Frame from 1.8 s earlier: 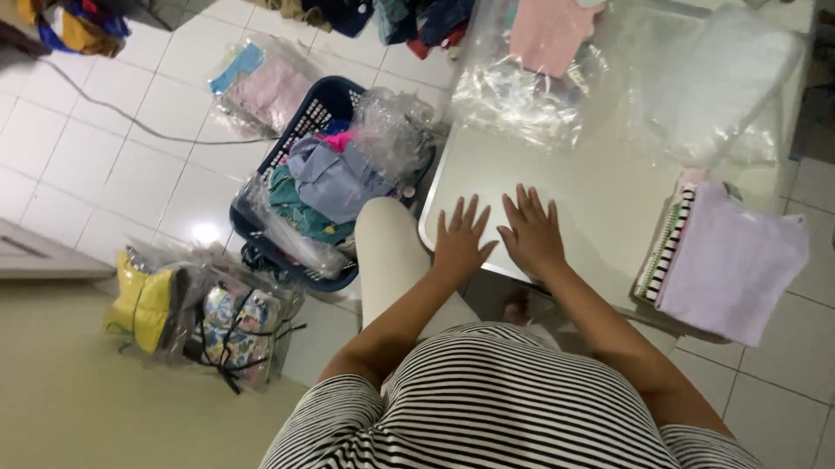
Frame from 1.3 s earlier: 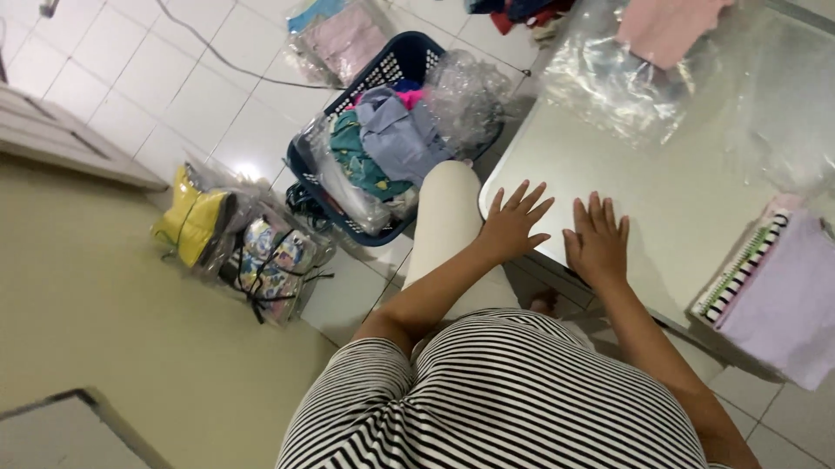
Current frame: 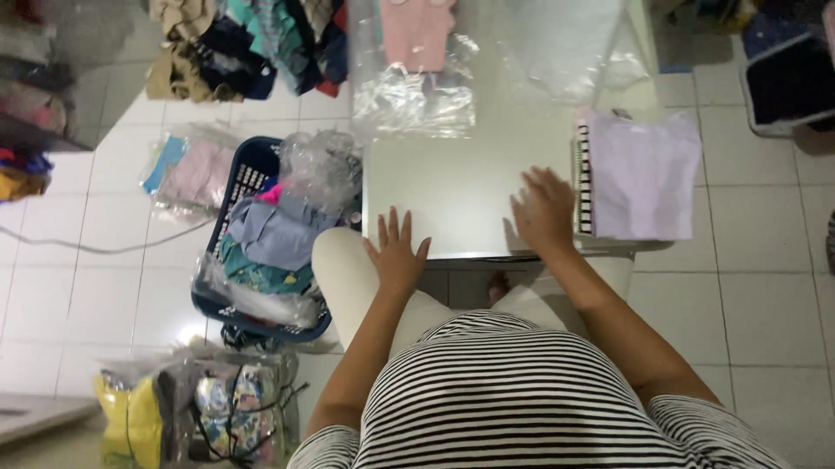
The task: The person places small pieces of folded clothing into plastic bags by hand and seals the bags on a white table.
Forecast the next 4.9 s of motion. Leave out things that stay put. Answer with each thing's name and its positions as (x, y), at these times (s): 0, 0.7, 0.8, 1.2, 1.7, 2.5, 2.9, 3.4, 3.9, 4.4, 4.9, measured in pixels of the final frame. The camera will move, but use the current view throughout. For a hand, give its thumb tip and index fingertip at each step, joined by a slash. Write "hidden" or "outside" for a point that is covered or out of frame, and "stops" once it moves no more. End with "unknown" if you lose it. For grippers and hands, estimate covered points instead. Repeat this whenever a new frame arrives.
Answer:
clear plastic bag: hidden hidden hidden hidden (555, 10) outside (514, 65) (434, 231) (450, 232) (470, 234) (463, 211)
left hand: (430, 239)/(409, 214) (432, 232)/(402, 206) (443, 235)/(412, 204) (459, 249)/(432, 207) (459, 248)/(436, 208) (456, 251)/(438, 210) (456, 241)/(439, 215) (430, 234)/(407, 207) (432, 247)/(407, 208) (416, 231)/(383, 209) (404, 250)/(393, 240)
right hand: (511, 196)/(521, 174) (557, 216)/(574, 179) (540, 185)/(552, 156) (548, 80)/(575, 61) (558, 65)/(575, 64) outside (576, 8)/(566, 7) (487, 218)/(487, 240) (494, 233)/(491, 237) (528, 221)/(514, 230) (525, 211)/(527, 198)

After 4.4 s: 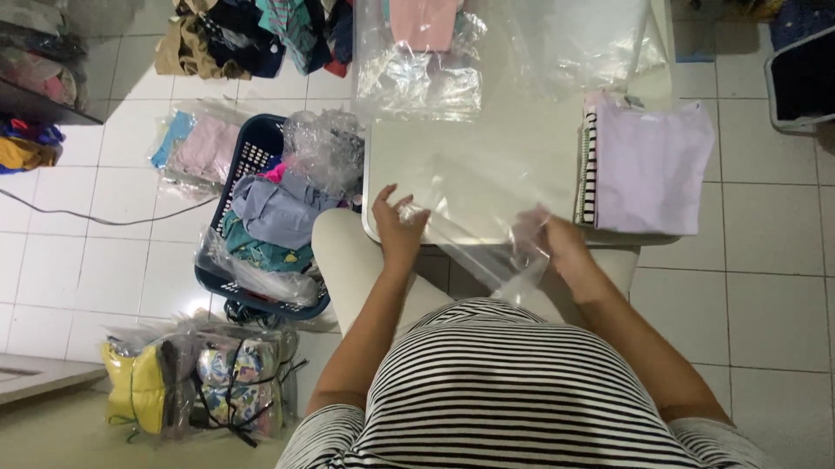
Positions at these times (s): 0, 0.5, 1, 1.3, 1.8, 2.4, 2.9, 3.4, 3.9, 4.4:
clear plastic bag: (480, 219) (475, 196) (457, 188) (480, 158) (473, 149) (469, 139) (465, 127) (475, 127) (473, 129) (446, 132)
left hand: (426, 212)/(395, 187) (413, 231)/(402, 221) (396, 219)/(392, 225) (419, 219)/(422, 223) (426, 221)/(428, 221) (444, 209)/(447, 208) (474, 219)/(456, 196) (452, 223)/(457, 199) (457, 213)/(454, 212) (403, 210)/(407, 201)
right hand: (541, 210)/(525, 219) (538, 201)/(541, 188) (535, 131)/(522, 138) (541, 68)/(523, 109) (471, 156)/(473, 133) (476, 217)/(475, 218) (475, 204)/(473, 205) (473, 207)/(481, 213) (472, 212)/(475, 211) (503, 188)/(501, 194)

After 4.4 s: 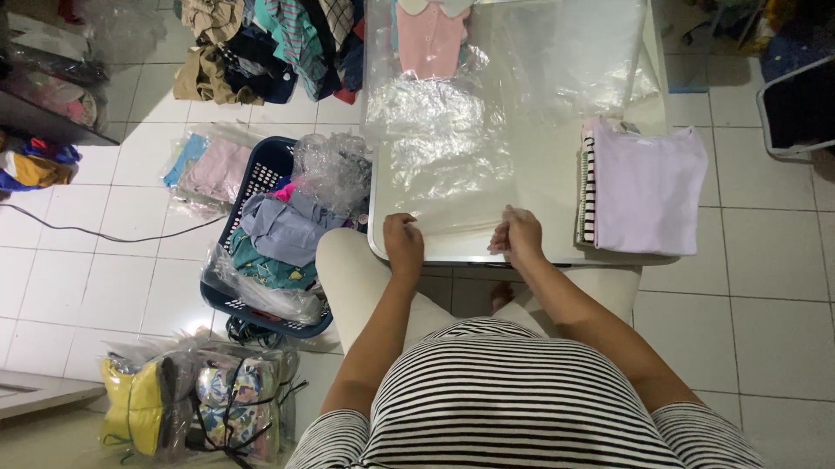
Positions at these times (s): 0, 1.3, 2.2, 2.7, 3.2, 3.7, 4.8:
folded lavender shirt: (647, 189) (647, 189) (656, 170) (599, 227) (545, 238) (500, 226) (490, 216)
left hand: (409, 229)/(413, 221) (474, 242)/(466, 217) (617, 209)/(630, 217) (608, 194)/(625, 201) (505, 195)/(537, 203) (487, 224)/(472, 215) (504, 233)/(477, 214)
right hand: (505, 209)/(503, 214) (602, 253)/(605, 225) (666, 214)/(660, 210) (580, 287)/(574, 277) (573, 259)/(580, 245) (529, 230)/(529, 211) (504, 266)/(503, 235)

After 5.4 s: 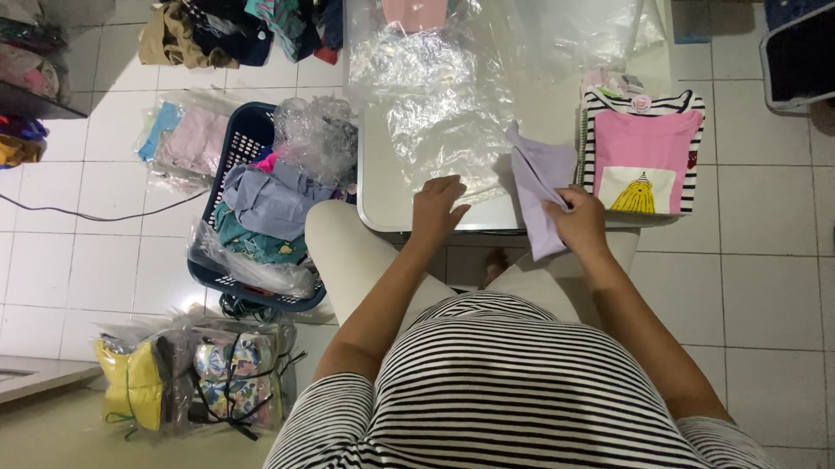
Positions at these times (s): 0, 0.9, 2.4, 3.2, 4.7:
clear plastic bag: (444, 128) (443, 123) (444, 117) (485, 139) (473, 160)
folded lavender shirt: (543, 189) (535, 203) (485, 214) (486, 173) (469, 138)
left hand: (466, 205)/(464, 187) (459, 202)/(458, 198) (463, 205)/(472, 177) (506, 212)/(537, 184) (499, 261)/(524, 237)
right hand: (543, 205)/(547, 193) (541, 219)/(539, 209) (517, 237)/(507, 228) (518, 212)/(516, 202) (455, 163)/(465, 130)

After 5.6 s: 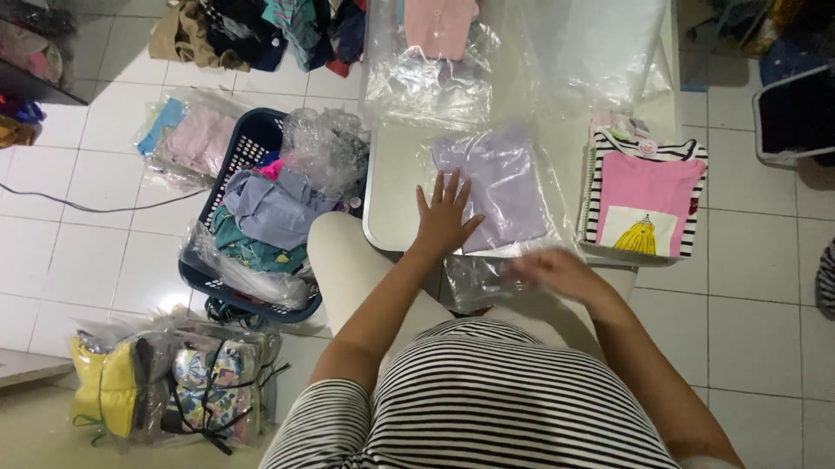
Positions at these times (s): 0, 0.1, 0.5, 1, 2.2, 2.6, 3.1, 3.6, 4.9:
clear plastic bag: (496, 206) (490, 207) (490, 207) (491, 202) (473, 158) (478, 165) (478, 165) (481, 173) (479, 178)
folded lavender shirt: (492, 189) (492, 189) (492, 189) (488, 188) (470, 140) (475, 157) stops
left hand: (483, 215)/(470, 182) (487, 201)/(481, 173) (470, 172)/(460, 144) (445, 197)/(423, 187) (425, 174)/(419, 164) (453, 193)/(428, 165) (446, 254)/(462, 236) (438, 229)/(439, 227) (451, 239)/(448, 234)
right hand: (513, 270)/(508, 272) (507, 213)/(512, 191) (486, 165)/(504, 135) (521, 176)/(545, 166) (490, 140)/(507, 112) (508, 177)/(526, 153) (504, 269)/(485, 234) (515, 247)/(511, 240) (461, 239)/(458, 237)

